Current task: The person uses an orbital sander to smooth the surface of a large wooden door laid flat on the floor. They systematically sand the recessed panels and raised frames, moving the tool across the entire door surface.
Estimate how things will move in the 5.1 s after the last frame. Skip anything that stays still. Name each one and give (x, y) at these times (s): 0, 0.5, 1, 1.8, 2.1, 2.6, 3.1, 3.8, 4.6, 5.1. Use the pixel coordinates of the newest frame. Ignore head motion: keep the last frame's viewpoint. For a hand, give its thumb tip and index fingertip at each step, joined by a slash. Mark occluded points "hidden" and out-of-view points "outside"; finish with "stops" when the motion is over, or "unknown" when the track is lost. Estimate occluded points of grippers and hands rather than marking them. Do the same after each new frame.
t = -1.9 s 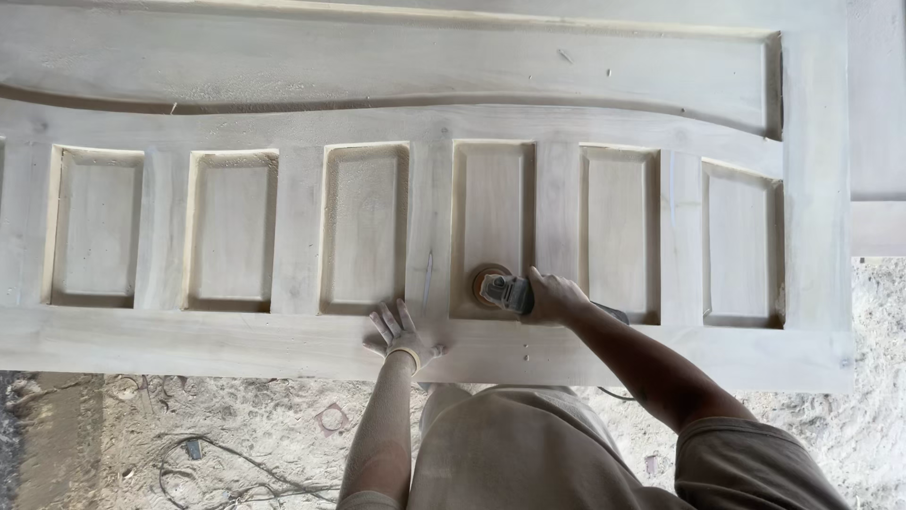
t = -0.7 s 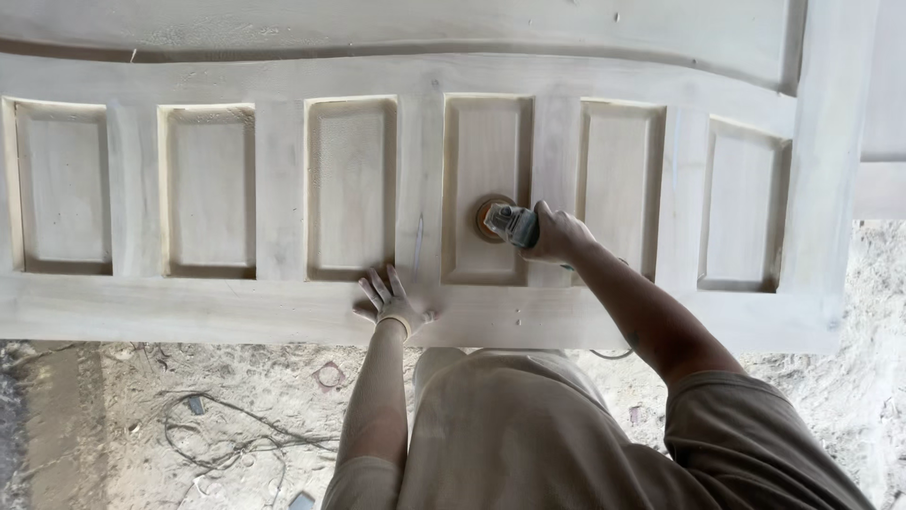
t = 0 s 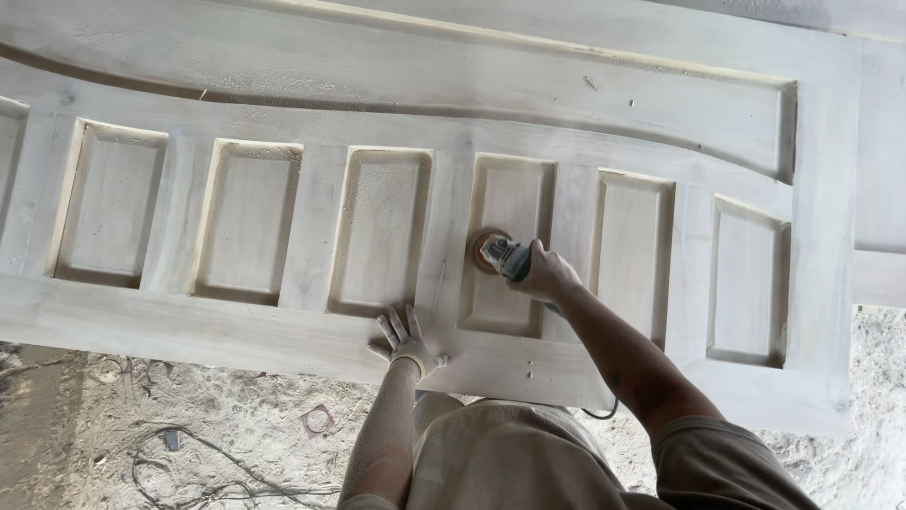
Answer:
teal corded disc sander: (512, 261) (531, 190) (544, 272) (454, 331) (441, 325) (466, 218) (498, 151) (456, 318) (486, 213) (490, 186)
left hand: (453, 361)/(406, 306) (456, 360)/(410, 308) (454, 359)/(408, 305) (359, 345)/(338, 300) (374, 359)/(314, 305) (381, 361)/(325, 309) (386, 364)/(328, 314) (378, 353)/(319, 303) (384, 370)/(328, 315) (390, 371)/(335, 318)
right hand: (510, 288)/(534, 255) (522, 213)/(551, 188) (540, 293)/(564, 263) (451, 365)/(473, 326) (440, 355)/(461, 317) (462, 244)/(490, 211) (484, 174)/(519, 156) (456, 348)/(475, 312) (480, 238)/(509, 209) (480, 210)/(512, 179)

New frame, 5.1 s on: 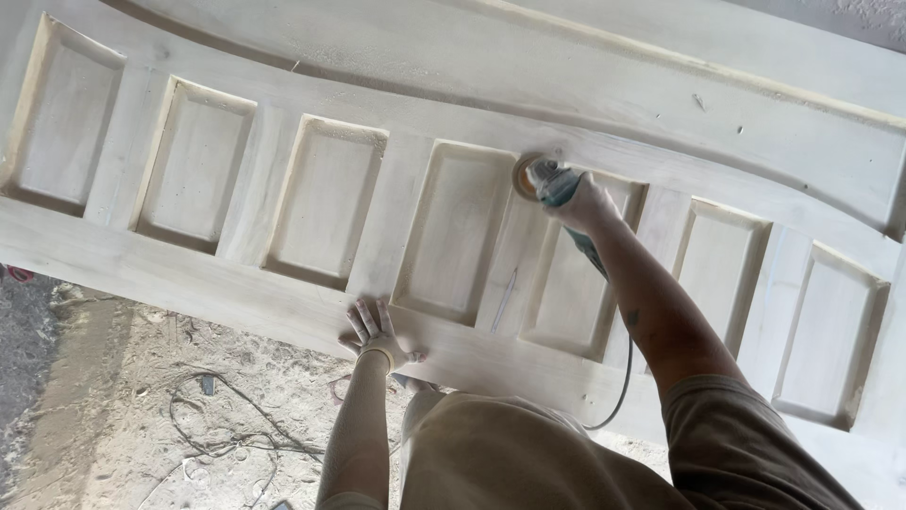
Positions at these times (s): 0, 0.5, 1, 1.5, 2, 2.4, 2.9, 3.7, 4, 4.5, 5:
teal corded disc sander: (558, 187) (499, 298) (501, 341) (489, 350) (516, 308) (550, 230) (578, 186) (484, 303) (450, 282) (467, 225) (494, 181)
left hand: (426, 356)/(378, 296) (416, 346)/(369, 287) (412, 337)/(370, 279) (409, 330)/(373, 272) (423, 334)/(381, 284) (429, 358)/(389, 297) (435, 360)/(390, 299) (387, 316)/(364, 262) (388, 310)/(359, 259) (394, 314)/(364, 263) (393, 321)/(362, 271)
right hand: (543, 211)/(581, 183) (491, 326)/(524, 295) (482, 363)/(520, 346) (466, 371)/(508, 359) (500, 333)/(537, 315) (536, 254)/(573, 232) (560, 208)/(603, 186) (473, 331)/(503, 304) (444, 311)/(470, 280) (461, 250)/(491, 219) (483, 210)/(517, 186)

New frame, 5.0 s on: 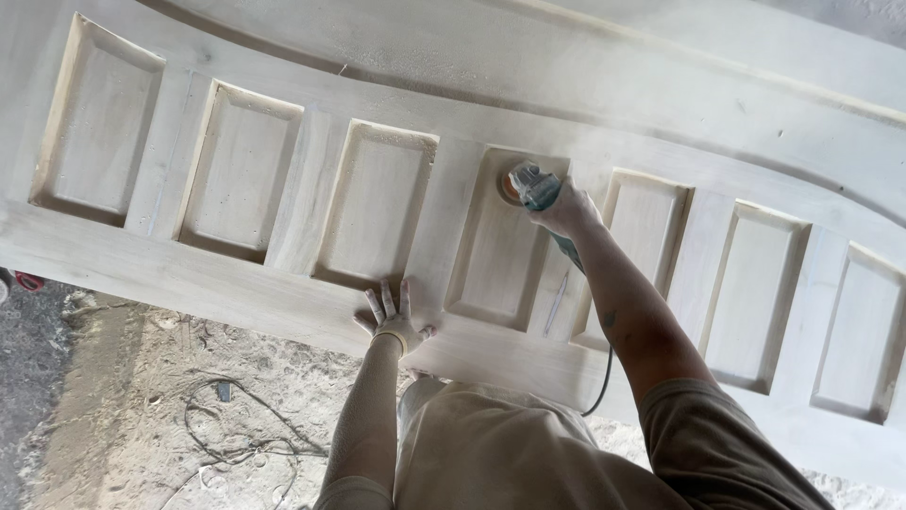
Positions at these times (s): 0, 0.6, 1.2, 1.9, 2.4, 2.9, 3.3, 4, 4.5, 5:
teal corded disc sander: (541, 191) (511, 292) (522, 204) (522, 290) (489, 293) (510, 223) (542, 195) (507, 316) (417, 335) (452, 257)
left hand: (437, 332)/(404, 282) (436, 333)/(398, 273) (434, 346)/(404, 277) (427, 352)/(394, 281) (428, 347)/(396, 278) (431, 353)/(401, 281) (434, 351)/(402, 280) (424, 345)/(404, 282) (341, 329)/(305, 286) (362, 328)/(303, 280)
right hand: (531, 221)/(562, 196) (510, 320)/(532, 287) (515, 230)/(545, 201) (515, 315)/(544, 280) (489, 323)/(514, 290) (504, 249)/(537, 219) (529, 222)/(565, 198) (495, 349)/(523, 317) (412, 368)/(437, 329) (442, 286)/(473, 256)

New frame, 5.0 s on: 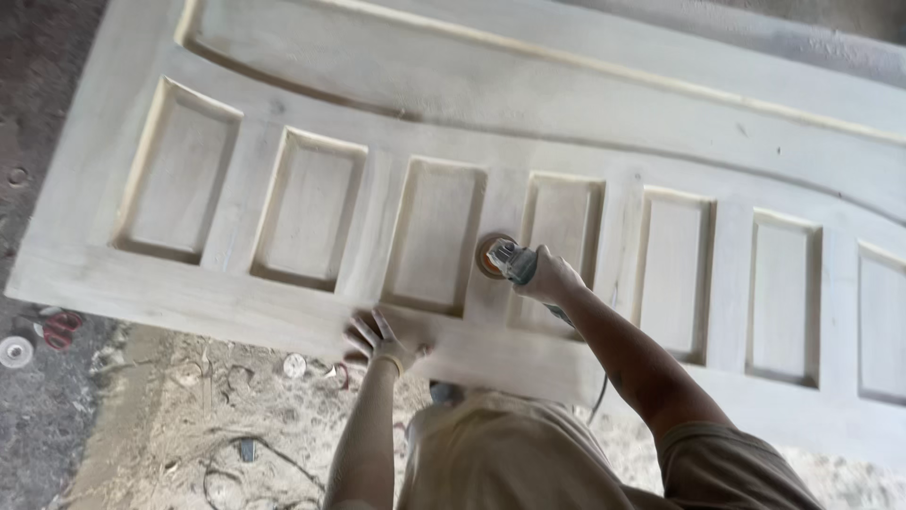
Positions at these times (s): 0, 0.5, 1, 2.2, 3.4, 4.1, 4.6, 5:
teal corded disc sander: (520, 264) (548, 181) (541, 256) (529, 219) (445, 298) (443, 295) (453, 206) (470, 216)
left hand: (432, 349)/(373, 308) (439, 355)/(379, 312) (437, 355)/(376, 315) (441, 340)/(374, 320) (401, 356)/(366, 299) (403, 357)/(366, 300) (398, 352)/(362, 294) (396, 354)/(363, 297)
right hand: (515, 290)/(537, 261) (539, 199)/(568, 177) (541, 281)/(562, 249) (527, 244)/(549, 210) (446, 328)/(462, 294) (446, 320)/(464, 279) (446, 229)/(476, 199) (461, 241)/(490, 214)

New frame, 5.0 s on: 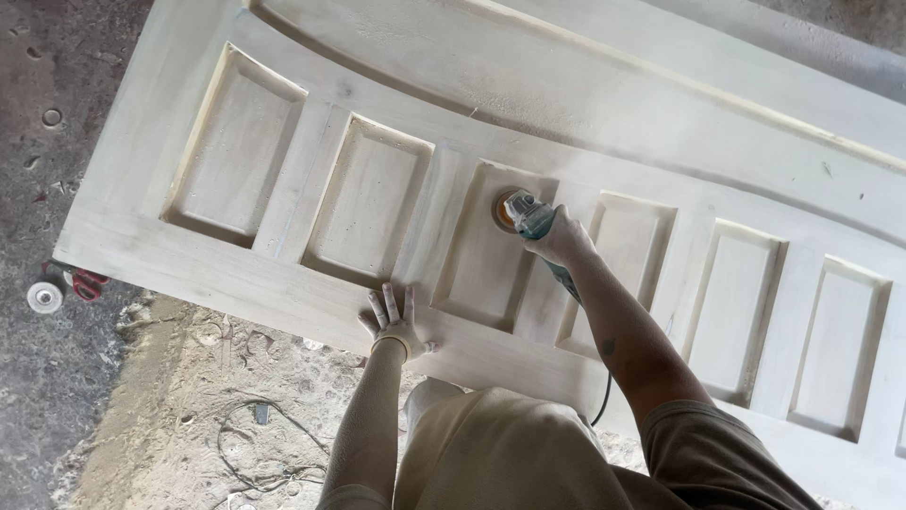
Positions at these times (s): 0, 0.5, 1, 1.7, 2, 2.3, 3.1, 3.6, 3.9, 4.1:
teal corded disc sander: (535, 220) (513, 302) (545, 214) (521, 290) (537, 248) (525, 299) (524, 212) (542, 253) (519, 311) (508, 308)
right hand: (524, 246)/(556, 220) (511, 332)/(533, 295) (530, 237)/(567, 213) (516, 318)/(541, 285) (525, 275)/(556, 251) (520, 326)/(547, 296) (510, 234)/(549, 211) (530, 275)/(565, 250) (516, 341)/(534, 303) (503, 337)/(524, 300)

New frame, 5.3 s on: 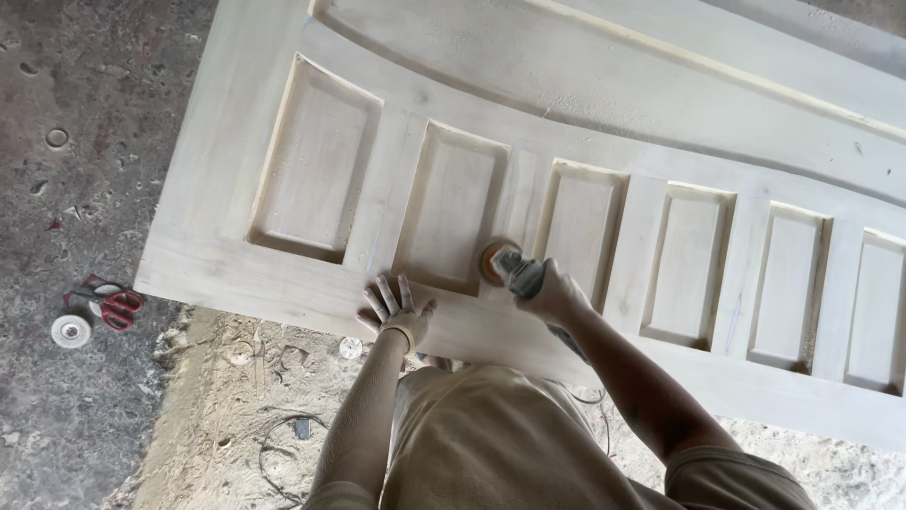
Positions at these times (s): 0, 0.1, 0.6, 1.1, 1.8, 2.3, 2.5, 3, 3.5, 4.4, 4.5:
teal corded disc sander: (524, 275) (522, 295) (543, 206) (562, 138) (525, 324) (568, 184) (581, 167) (549, 286) (541, 323) (536, 320) (547, 314)
left hand: (435, 301)/(401, 274) (436, 298)/(400, 272) (439, 306)/(398, 280) (436, 315)/(396, 288) (437, 319)/(392, 289) (444, 319)/(398, 286) (446, 320)/(400, 286) (446, 317)/(399, 282) (434, 330)/(408, 285) (418, 325)/(393, 283) (417, 321)/(387, 281)
right hand: (519, 303)/(543, 273) (523, 328)/(543, 293) (540, 232)/(565, 198) (551, 165)/(586, 140) (539, 345)/(540, 308) (559, 212)/(586, 178) (568, 183)/(602, 157) (555, 313)/(573, 279) (533, 352)/(564, 324) (518, 340)/(556, 322) (528, 342)/(563, 324)

